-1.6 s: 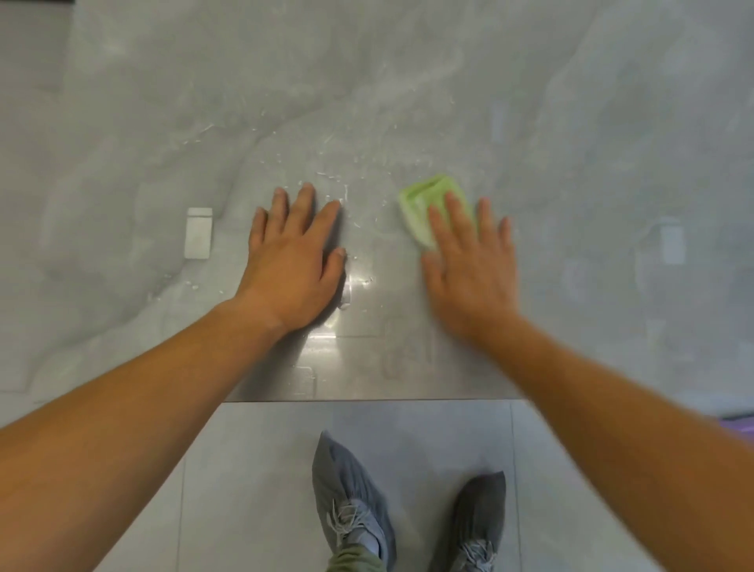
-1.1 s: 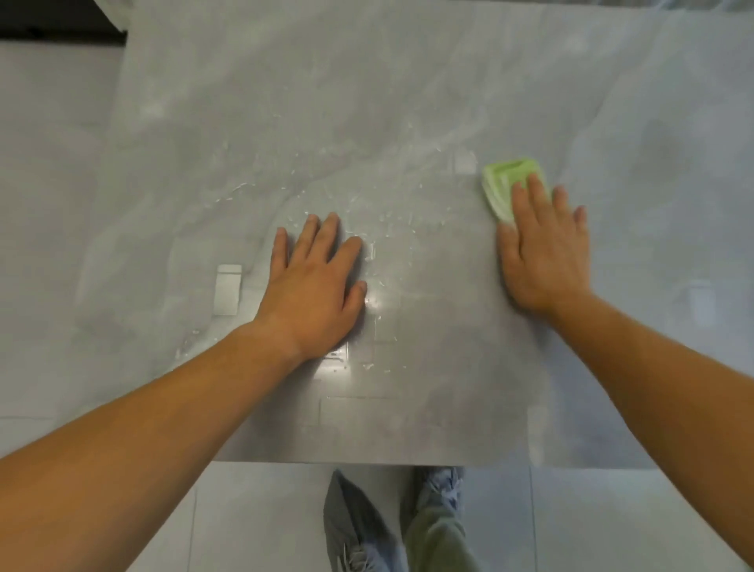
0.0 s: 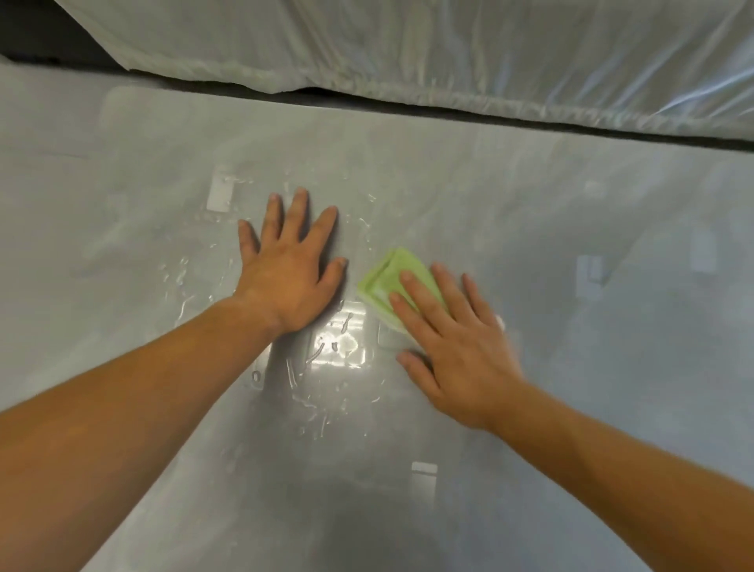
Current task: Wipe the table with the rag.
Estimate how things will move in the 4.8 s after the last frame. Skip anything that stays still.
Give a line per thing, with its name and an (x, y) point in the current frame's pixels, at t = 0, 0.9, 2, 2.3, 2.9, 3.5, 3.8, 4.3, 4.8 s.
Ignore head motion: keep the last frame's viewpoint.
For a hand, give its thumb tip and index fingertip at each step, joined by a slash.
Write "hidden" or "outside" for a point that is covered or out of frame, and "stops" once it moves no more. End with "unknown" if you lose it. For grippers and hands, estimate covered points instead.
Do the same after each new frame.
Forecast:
folded green and white rag: (412, 297) (381, 168) (346, 188) (313, 219) (363, 244) (387, 322) (361, 335) (416, 445) (278, 459)
left hand: (340, 256)/(328, 205) (338, 248)/(333, 206) (251, 265)/(247, 225) (247, 264)/(248, 224) (228, 322)/(236, 283) (226, 377)/(234, 326) (211, 458)/(223, 401) (198, 528)/(204, 457) (151, 520)/(164, 454)
right hand: (403, 341)/(401, 288) (370, 196)/(373, 157) (338, 216)/(345, 177) (297, 252)/(305, 210) (364, 271)/(354, 230) (361, 345)/(387, 300) (346, 361)/(357, 310) (391, 471)/(415, 413) (251, 488)/(272, 429)

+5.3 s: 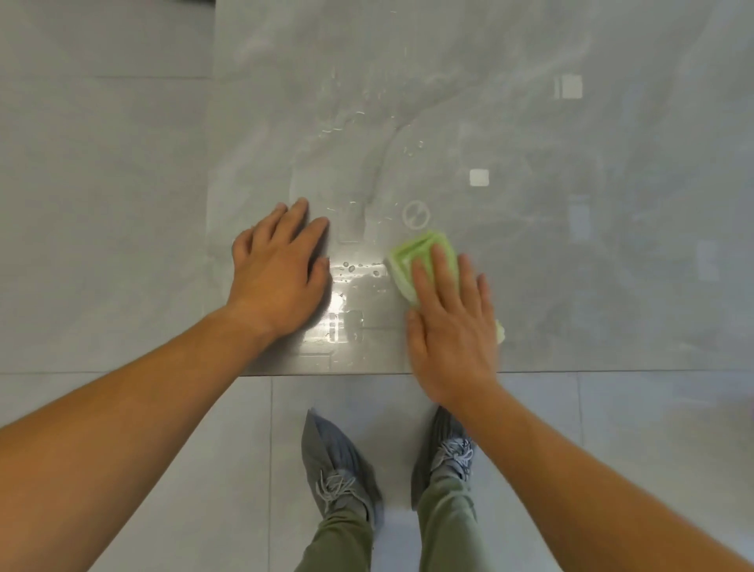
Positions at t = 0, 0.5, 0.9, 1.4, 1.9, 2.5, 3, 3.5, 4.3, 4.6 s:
folded green and white rag: (431, 278) (400, 227) (424, 149) (442, 69) (408, 13) outside outside outside (339, 13) (379, 29)
left hand: (323, 255)/(321, 219) (300, 237)/(314, 223) (286, 215)/(297, 192) (305, 118)/(294, 78) (311, 71)/(292, 38) (320, 52)/(299, 23) (323, 52)/(300, 26) (318, 64)/(297, 26) (290, 95)/(274, 69) (288, 105)/(274, 78)
right hand: (414, 305)/(422, 256) (382, 260)/(390, 212) (407, 168)/(421, 129) (412, 91)/(436, 55) (379, 40)/(396, 4) (369, 25)/outside outside outside (345, 42)/(326, 19) (376, 57)/(370, 28)

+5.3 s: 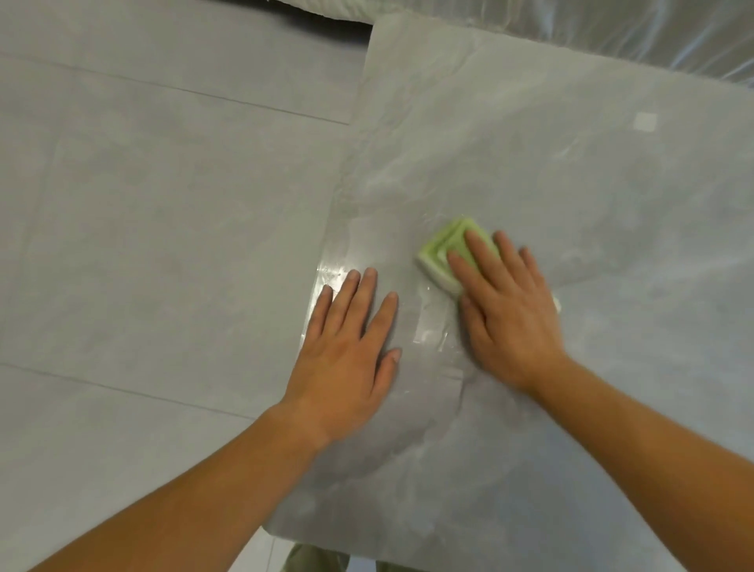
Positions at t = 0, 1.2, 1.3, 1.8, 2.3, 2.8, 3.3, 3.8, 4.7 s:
folded green and white rag: (467, 262) (392, 73) (396, 66) (449, 248) (469, 335) (421, 345) (371, 330) (350, 284) (430, 392)
left hand: (393, 344)/(388, 293) (387, 328)/(387, 301) (385, 332)/(387, 298) (388, 342)/(388, 288) (392, 348)/(383, 290) (377, 444)/(363, 384) (375, 442)/(362, 384) (372, 442)/(365, 384) (351, 501)/(349, 438)
right hand: (463, 295)/(452, 252) (399, 99)/(386, 58) (397, 93)/(390, 54) (452, 285)/(439, 242) (476, 368)/(461, 322) (425, 376)/(409, 331) (392, 356)/(361, 323) (373, 306)/(341, 274) (441, 429)/(423, 382)

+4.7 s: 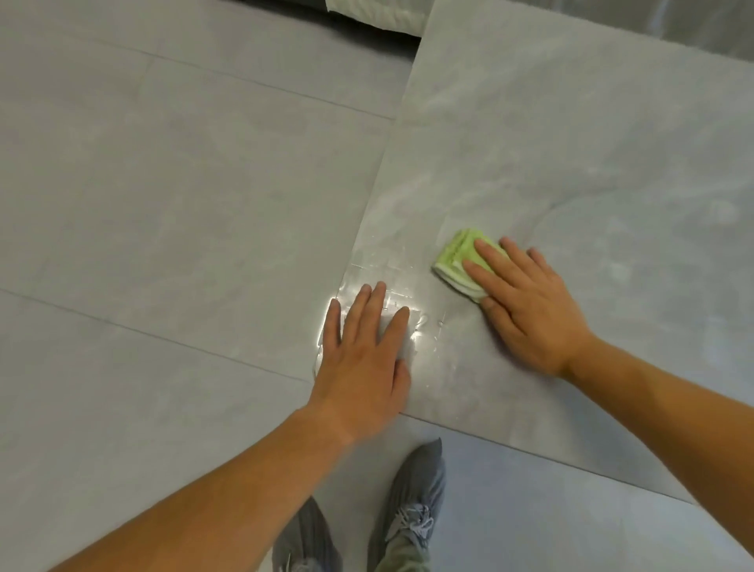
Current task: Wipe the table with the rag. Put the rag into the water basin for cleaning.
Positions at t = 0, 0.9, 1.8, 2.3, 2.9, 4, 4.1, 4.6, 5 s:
folded green and white rag: (475, 268) (388, 313) (409, 395) (456, 373) (646, 432) outside outside outside outside
left hand: (401, 354)/(401, 302) (335, 297)/(314, 257) (426, 208)/(420, 160) (446, 249)/(447, 217) (626, 392)/(622, 357) outside outside outside outside
right hand: (485, 297)/(467, 263) (394, 351)/(374, 309) (420, 425)/(392, 389) (446, 410)/(445, 363) (697, 461)/(704, 452) outside outside outside outside

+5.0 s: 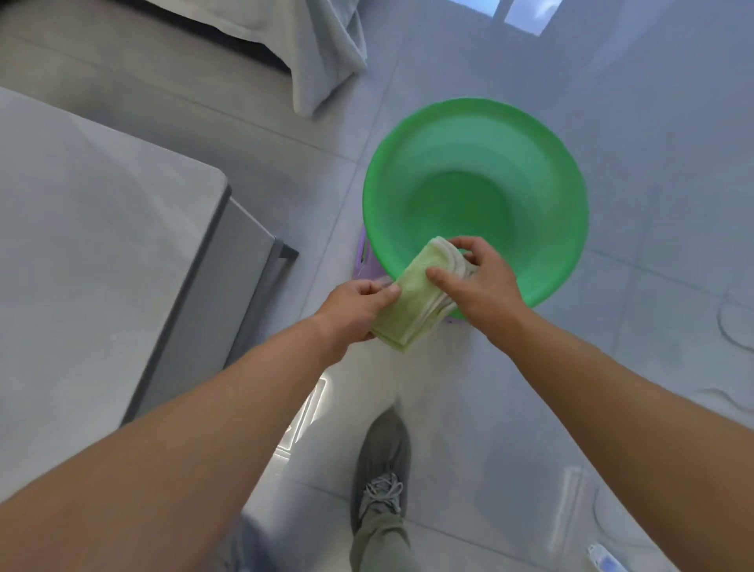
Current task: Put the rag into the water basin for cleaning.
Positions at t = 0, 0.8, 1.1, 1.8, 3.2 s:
left hand: (400, 287)/(396, 302) (408, 310)/(429, 262) (417, 305)/(425, 267) (413, 295)/(423, 253) (411, 298)/(425, 267)
right hand: (429, 270)/(445, 245) (405, 319)/(435, 266) (410, 313)/(431, 275) (417, 313)/(444, 268) (409, 314)/(428, 282)

